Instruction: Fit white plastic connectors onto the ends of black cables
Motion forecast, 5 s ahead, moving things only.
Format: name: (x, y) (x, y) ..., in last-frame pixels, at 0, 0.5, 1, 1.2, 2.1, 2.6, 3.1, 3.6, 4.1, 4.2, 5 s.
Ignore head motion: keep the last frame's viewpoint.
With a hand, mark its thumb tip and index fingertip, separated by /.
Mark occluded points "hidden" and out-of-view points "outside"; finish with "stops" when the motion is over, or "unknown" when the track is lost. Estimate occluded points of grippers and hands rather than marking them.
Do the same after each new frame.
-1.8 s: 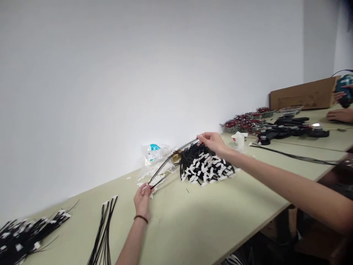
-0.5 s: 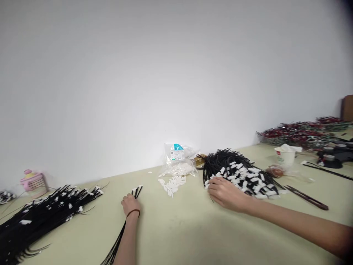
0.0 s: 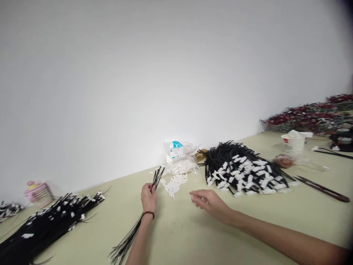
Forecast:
black cable bundle with white end: (136, 228) (193, 212) (230, 240) (231, 252) (241, 259) (237, 260) (235, 255) (234, 250) (235, 253) (235, 253) (237, 250)
black cable bundle with white end: (132, 230) (178, 222) (131, 227) stops
small white plastic connector: hidden hidden hidden hidden (197, 191) (203, 197) (201, 197) (196, 191) (198, 192) stops
left hand: (154, 187)/(155, 187) (182, 187)/(180, 190) (169, 193)/(169, 186) (176, 194)/(179, 190) (207, 204)/(197, 183) (203, 202)/(207, 202) (200, 199)/(202, 204) (198, 195)/(197, 200) stops
right hand: (193, 197)/(189, 196) (208, 170)/(207, 178) (200, 191)/(204, 197) (202, 205)/(199, 199) (202, 192)/(198, 190) (205, 192)/(202, 192) (201, 198)/(198, 195) (204, 199)/(199, 198) (204, 202)/(200, 201) (204, 201)/(201, 201) (203, 200)/(203, 201)

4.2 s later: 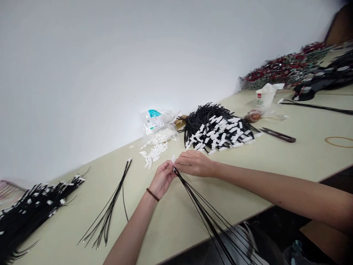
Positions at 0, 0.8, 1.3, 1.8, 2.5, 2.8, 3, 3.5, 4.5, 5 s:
black cable bundle with white end: (202, 209) (204, 207) (204, 205) (197, 197) (196, 194) (196, 194) (197, 195) (197, 195) (193, 203) (193, 201)
small white plastic connector: (173, 159) (174, 159) (174, 158) (167, 156) (164, 157) (165, 157) (165, 157) (165, 156) (173, 160) (168, 159)
left hand: (174, 163)/(174, 167) (175, 163)/(174, 168) (175, 162)/(176, 166) (168, 159)/(171, 165) (166, 159)/(170, 164) (166, 159)/(171, 164) (166, 159)/(170, 164) (166, 159)/(170, 164) (173, 162)/(175, 169) (169, 161)/(172, 166)
right hand: (179, 168)/(176, 167) (177, 167)/(178, 167) (177, 167)/(177, 167) (189, 130)/(187, 134) (182, 155)/(182, 157) (182, 156)/(181, 157) (182, 157)/(181, 158) (182, 157)/(180, 158) (181, 160)/(182, 164) (179, 170)/(171, 172)

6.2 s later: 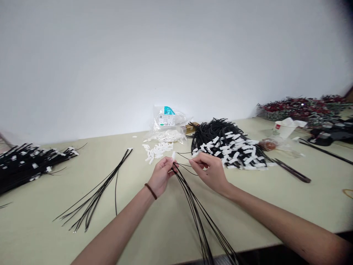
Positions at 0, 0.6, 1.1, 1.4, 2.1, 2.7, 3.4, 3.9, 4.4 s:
small white plastic connector: (174, 155) (175, 155) (174, 155) (174, 155) (174, 154) (181, 159) (176, 156) (179, 156) (180, 157)
left hand: (175, 158)/(175, 164) (177, 158)/(175, 165) (177, 158)/(176, 164) (176, 158)/(176, 164) (176, 157)/(176, 163) (181, 162)/(181, 169) (178, 160)/(178, 164) (180, 161)/(179, 166) (180, 161)/(179, 167)
right hand: (191, 161)/(194, 169) (192, 160)/(194, 168) (193, 160)/(193, 166) (193, 160)/(191, 165) (193, 159)/(192, 164) (191, 163)/(193, 167) (188, 168)/(182, 164) (187, 170)/(183, 171) (187, 169)/(182, 170)

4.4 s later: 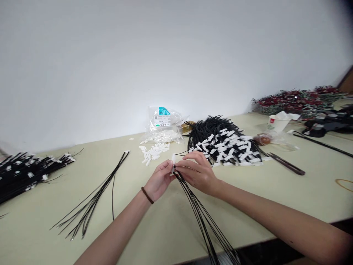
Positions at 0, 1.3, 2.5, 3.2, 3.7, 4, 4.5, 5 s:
small white plastic connector: (174, 158) (168, 156) (175, 159) (173, 157) (173, 158) (170, 157) stops
right hand: (181, 170)/(176, 171) (222, 124)/(217, 124) (186, 161)/(188, 165) (185, 161)/(181, 160) (180, 174)/(175, 175) (191, 149)/(187, 149) (194, 146)/(193, 149) (189, 155)/(190, 161)

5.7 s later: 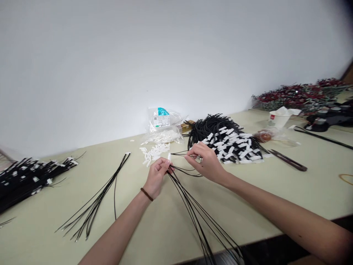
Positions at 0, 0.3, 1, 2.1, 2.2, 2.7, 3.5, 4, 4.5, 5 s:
small white plastic connector: (169, 156) (175, 161) (168, 156) (169, 156) (169, 157) (169, 156) (170, 157) (170, 157) (176, 161) (177, 160)
right hand: (187, 156)/(190, 160) (184, 162)/(187, 166) (182, 169)/(178, 169) (218, 121)/(216, 125) (221, 120)/(218, 120) (187, 157)/(186, 160) (187, 159)/(187, 161) (187, 159)/(185, 161) (185, 160)/(187, 163) (184, 162)/(180, 163)

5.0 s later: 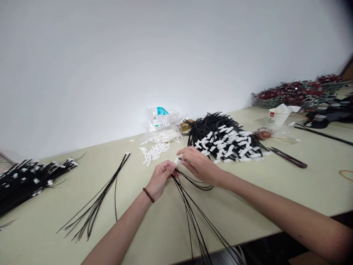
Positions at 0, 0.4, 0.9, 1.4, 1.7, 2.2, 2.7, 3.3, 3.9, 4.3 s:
small white plastic connector: (176, 160) (170, 157) (168, 157) (169, 157) (169, 157) (169, 157) (169, 157) (169, 157) (175, 160) (178, 162)
left hand: (177, 164)/(177, 170) (173, 161)/(173, 167) (170, 160)/(171, 165) (171, 160)/(172, 165) (172, 161)/(171, 165) (172, 160)/(171, 166) (172, 161)/(171, 166) (171, 160)/(171, 166) (177, 163)/(176, 170) (180, 166)/(179, 172)
right hand: (184, 162)/(180, 162) (179, 171)/(173, 174) (212, 125)/(210, 123) (185, 155)/(189, 161) (186, 156)/(189, 162) (186, 155)/(190, 162) (186, 156)/(190, 163) (185, 158)/(188, 164) (184, 162)/(187, 167) (184, 163)/(181, 165)

